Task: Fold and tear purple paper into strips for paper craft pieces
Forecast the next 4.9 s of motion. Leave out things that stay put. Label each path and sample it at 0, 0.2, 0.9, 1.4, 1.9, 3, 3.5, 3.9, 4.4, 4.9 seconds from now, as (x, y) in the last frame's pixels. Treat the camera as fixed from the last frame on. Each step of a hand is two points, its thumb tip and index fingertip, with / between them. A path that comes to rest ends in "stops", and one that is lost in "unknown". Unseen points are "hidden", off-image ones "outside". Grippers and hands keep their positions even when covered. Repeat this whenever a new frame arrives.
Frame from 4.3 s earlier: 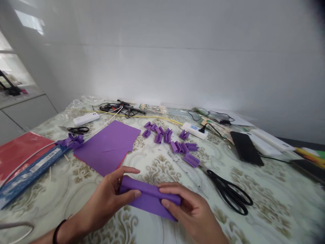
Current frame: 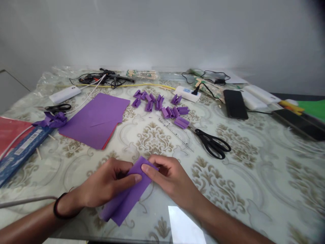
folded purple paper: (128, 192) (128, 190) (126, 188) (146, 158) (138, 153) (138, 183) (141, 185) (143, 181) (140, 172) (136, 154)
left hand: (143, 176)/(134, 191) (142, 175)/(127, 188) (141, 173)/(123, 183) (134, 166)/(121, 178) (117, 144)/(115, 150) (135, 169)/(121, 184) (136, 178)/(127, 186) (138, 176)/(132, 185) (134, 166)/(128, 176) (125, 152)/(120, 162)
right hand: (140, 165)/(153, 179) (141, 165)/(152, 179) (142, 164)/(153, 179) (165, 140)/(167, 152) (150, 164)/(158, 171) (142, 173)/(144, 186) (139, 177)/(143, 187) (141, 180)/(150, 189) (146, 175)/(157, 182) (158, 155)/(167, 163)

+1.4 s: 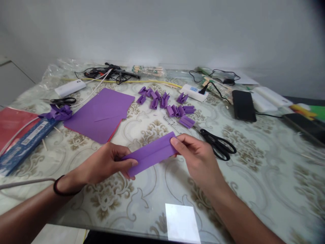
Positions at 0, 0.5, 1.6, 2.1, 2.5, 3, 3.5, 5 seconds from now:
folded purple paper: (150, 155) (143, 149) (142, 178) (145, 181) (146, 177) (144, 168) (141, 150) (147, 169)
left hand: (139, 161)/(125, 172) (123, 139)/(120, 145) (140, 165)/(126, 178) (140, 174)/(131, 181) (142, 171)/(136, 180) (139, 162)/(132, 171) (130, 148)/(124, 156) (143, 171)/(132, 182)
right hand: (171, 138)/(172, 150) (154, 161)/(162, 168) (146, 168)/(148, 181) (144, 173)/(147, 182) (145, 175)/(154, 185) (150, 171)/(161, 178) (164, 152)/(172, 160) (144, 171)/(151, 175)

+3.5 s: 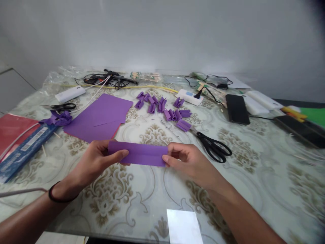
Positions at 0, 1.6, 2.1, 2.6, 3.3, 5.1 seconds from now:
folded purple paper: (139, 154) (145, 173) (138, 168) (139, 169) (138, 174) (141, 169)
left hand: (129, 152)/(123, 161) (142, 174)/(131, 186) unknown
right hand: (161, 155)/(169, 164) (143, 175)/(149, 179) (155, 161)/(161, 166) unknown

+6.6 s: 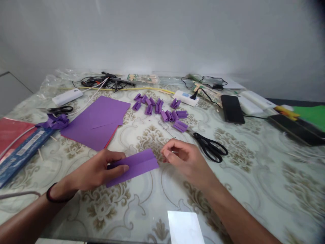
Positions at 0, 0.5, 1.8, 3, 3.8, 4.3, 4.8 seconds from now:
folded purple paper: (133, 166) (128, 184) (130, 156) (131, 186) (131, 182) (133, 187) (133, 178)
left hand: (129, 167)/(116, 175) (137, 175)/(126, 186) (120, 147)/(115, 135) (139, 178)/(140, 185) (139, 176)/(128, 186) (138, 182)/(126, 190) (133, 178)/(124, 186)
right hand: (162, 153)/(163, 156) (145, 172)/(149, 181) (152, 166)/(159, 174) (141, 173)/(151, 189) (145, 166)/(151, 173) (145, 182)/(149, 186) (154, 174)/(155, 178)

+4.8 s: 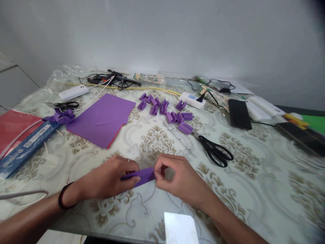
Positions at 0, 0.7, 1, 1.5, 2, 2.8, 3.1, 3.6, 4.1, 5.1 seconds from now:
folded purple paper: (138, 177) (134, 176) (135, 177) (141, 169) (144, 161) (159, 143) (149, 151) (152, 153) (144, 148) (146, 169)
left hand: (137, 176)/(128, 184) (138, 177)/(141, 179) (134, 180)/(133, 183) (126, 172)/(123, 177) (123, 164)/(120, 169) (124, 150)/(124, 157) (138, 160)/(136, 171) (142, 164)/(143, 171) (135, 157)/(131, 170) (144, 171)/(144, 175)
right hand: (158, 174)/(160, 178) (147, 177)/(150, 184) (148, 177)/(153, 184) (159, 165)/(167, 173) (169, 152)/(171, 160) (183, 139)/(184, 144) (175, 148)/(172, 150) (150, 160)/(156, 175) (176, 146)/(176, 142) (150, 170)/(151, 174)

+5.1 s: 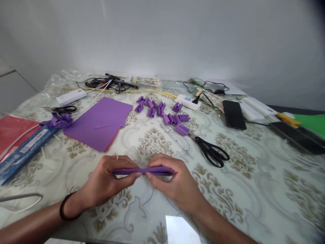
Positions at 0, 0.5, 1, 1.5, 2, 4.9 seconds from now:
folded purple paper: (143, 171) (140, 168) (132, 156) (139, 175) (147, 175) (143, 172)
left hand: (141, 174)/(141, 177) (137, 169)/(129, 178) (131, 159)/(126, 166) (139, 173)/(136, 177) (144, 176)/(143, 164) (141, 179)/(135, 175)
right hand: (146, 172)/(148, 176) (153, 169)/(155, 173) (168, 155)/(168, 155) (150, 179)/(156, 184) (143, 187)/(144, 191) (154, 166)/(148, 155)

